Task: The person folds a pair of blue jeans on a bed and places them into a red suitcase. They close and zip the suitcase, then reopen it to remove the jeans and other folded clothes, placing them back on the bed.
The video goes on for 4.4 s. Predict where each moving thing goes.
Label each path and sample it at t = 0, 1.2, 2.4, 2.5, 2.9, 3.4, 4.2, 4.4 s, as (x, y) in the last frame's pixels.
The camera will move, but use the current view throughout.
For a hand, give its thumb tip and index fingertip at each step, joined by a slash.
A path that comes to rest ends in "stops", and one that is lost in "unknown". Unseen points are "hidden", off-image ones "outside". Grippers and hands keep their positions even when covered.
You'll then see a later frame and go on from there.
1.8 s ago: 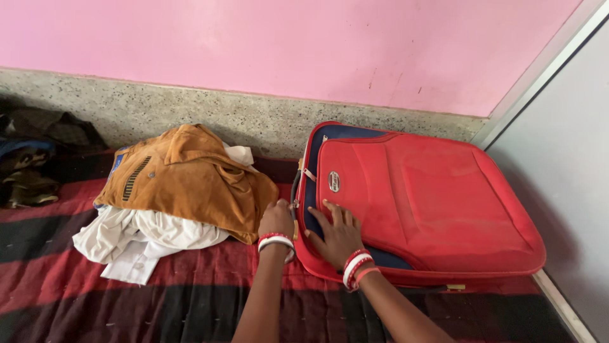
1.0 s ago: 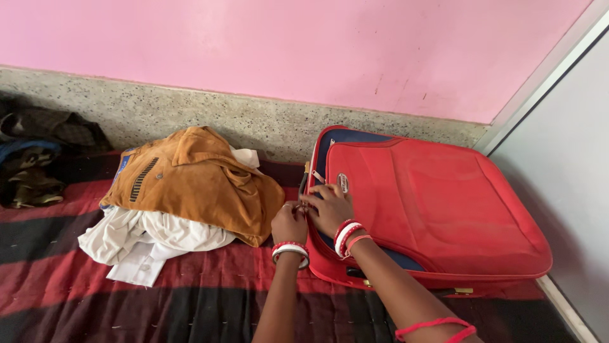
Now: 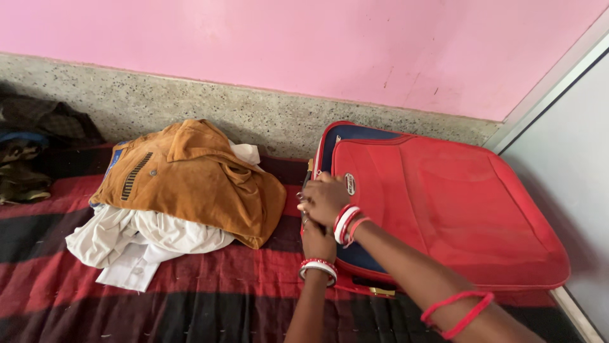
left hand: (330, 220)/(312, 207) (330, 221)/(305, 213) (335, 222)/(307, 215) (334, 223)/(309, 212) (333, 220)/(305, 214) (334, 223)/(309, 217) (315, 212)/(310, 209) (302, 203)/(304, 202)
right hand: (302, 207)/(310, 204) (300, 197)/(307, 193) (310, 196)/(314, 197) (307, 208)/(312, 209) (307, 198)/(314, 200) (314, 220)/(319, 218) (317, 200)/(319, 198) (318, 198)/(321, 196)

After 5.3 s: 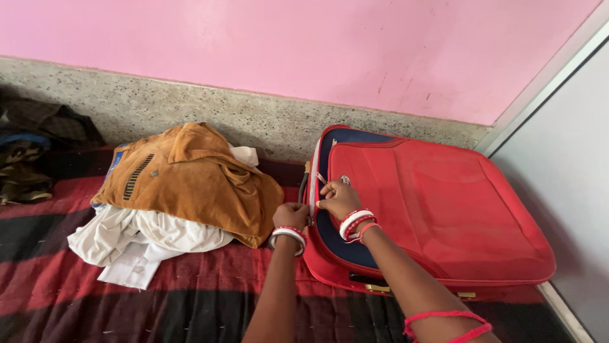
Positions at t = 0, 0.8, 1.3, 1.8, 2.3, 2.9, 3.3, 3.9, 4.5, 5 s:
left hand: (306, 207)/(306, 211) (307, 209)/(306, 212) (311, 208)/(310, 208) (304, 208)/(304, 211) (309, 207)/(305, 211) (309, 204)/(304, 208) (308, 210)/(301, 210) (306, 227)/(304, 221) (296, 214)/(294, 211) (324, 230)/(300, 212)
right hand: (318, 204)/(323, 195) (325, 206)/(318, 205) (316, 208)/(316, 204) (316, 209)/(314, 204) (316, 209)/(315, 205) (315, 209)/(314, 205) (316, 211)/(316, 198) (314, 220)/(308, 205) (310, 221)/(305, 217) (304, 214)/(309, 210)

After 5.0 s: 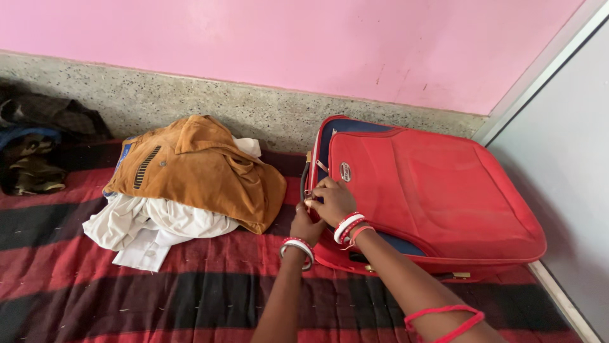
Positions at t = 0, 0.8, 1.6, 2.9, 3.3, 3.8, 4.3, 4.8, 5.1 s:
mustard-brown trousers: (198, 170) (198, 170) (198, 170) (257, 147) (266, 168) (229, 183) (212, 256) (218, 252) (189, 230)
left hand: (328, 218)/(304, 202) (326, 219)/(311, 206) (256, 204)/(250, 189) (245, 163)/(235, 140) (256, 166)/(248, 144) (252, 152)/(244, 133) (226, 233)/(203, 208) (217, 235)/(204, 227) (192, 193)/(179, 189)
right hand: (308, 203)/(313, 199) (307, 187)/(309, 172) (263, 208)/(280, 197) (323, 143)/(305, 125) (310, 168)/(303, 164) (290, 164)/(272, 153) (250, 218)/(242, 219) (262, 229)/(247, 235) (240, 208)/(221, 217)

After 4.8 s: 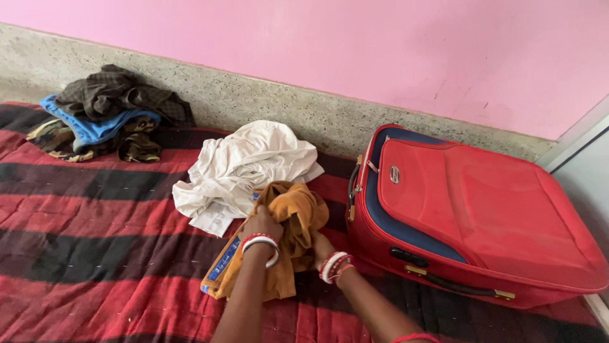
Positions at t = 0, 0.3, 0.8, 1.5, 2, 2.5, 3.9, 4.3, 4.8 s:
red suitcase: (473, 215) (473, 215) (473, 215) (473, 215) (475, 221) (475, 220) (481, 224) (482, 225) (473, 224)
mustard-brown trousers: (271, 236) (254, 211) (247, 261) stops
left hand: (274, 221)/(264, 212) (261, 181)/(251, 175) (265, 222)/(253, 207) (339, 219)/(337, 207) (355, 208)/(352, 186) (351, 207)/(351, 205) (371, 253)/(373, 250) (383, 245)/(385, 232) (390, 249)/(393, 232)
right hand: (310, 225)/(297, 228) (297, 201)/(279, 206) (297, 241)/(295, 249) (368, 217)/(378, 198) (375, 223)/(381, 202) (372, 226)/(379, 204) (376, 254)/(381, 245) (385, 252)/(388, 249) (433, 277)/(433, 273)

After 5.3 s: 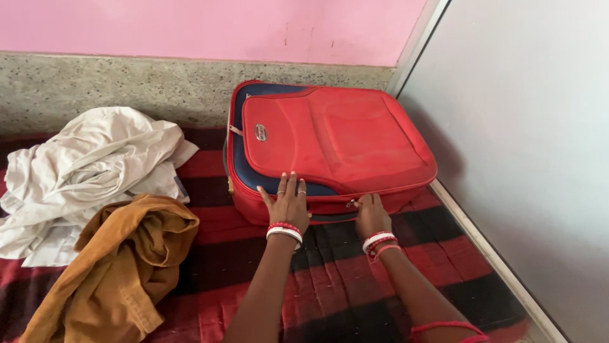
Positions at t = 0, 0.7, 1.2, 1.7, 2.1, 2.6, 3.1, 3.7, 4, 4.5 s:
red suitcase: (327, 152) (323, 152) (322, 152) (320, 153) (320, 155) (316, 151) (311, 152) (311, 150) (311, 149) (305, 156)
left hand: (299, 204)/(300, 182) (319, 213)/(331, 190) (332, 214)/(337, 186) (360, 205)/(366, 185) (359, 214)/(368, 189) (398, 199)/(393, 173) (412, 184)/(393, 153) (407, 179)/(390, 157) (407, 172)/(388, 156) (403, 176)/(385, 156)
right hand: (358, 203)/(362, 204) (348, 210)/(351, 213) (389, 204)/(391, 203) (386, 198)/(387, 201) (429, 194)/(429, 194) (428, 185)/(426, 185) (434, 177)/(433, 179) (432, 186)/(429, 183) (432, 188)/(430, 188) (439, 164)/(436, 165)

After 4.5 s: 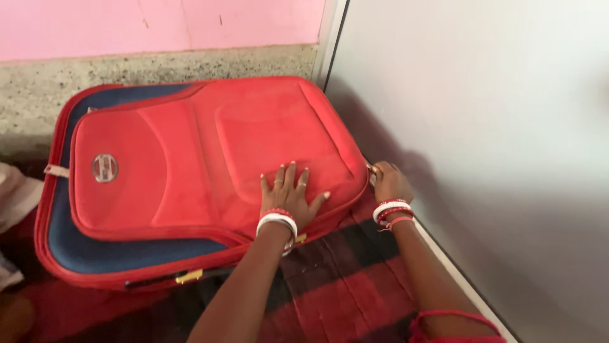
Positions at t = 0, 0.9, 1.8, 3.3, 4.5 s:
left hand: (326, 195)/(303, 169) (333, 176)/(308, 146) (337, 179)/(311, 148) (337, 177)/(311, 146) (313, 183)/(299, 162)
right hand: (377, 167)/(375, 167) (362, 140)/(360, 138) (354, 126)/(344, 121) (330, 99)/(324, 97) (329, 134)/(334, 116)

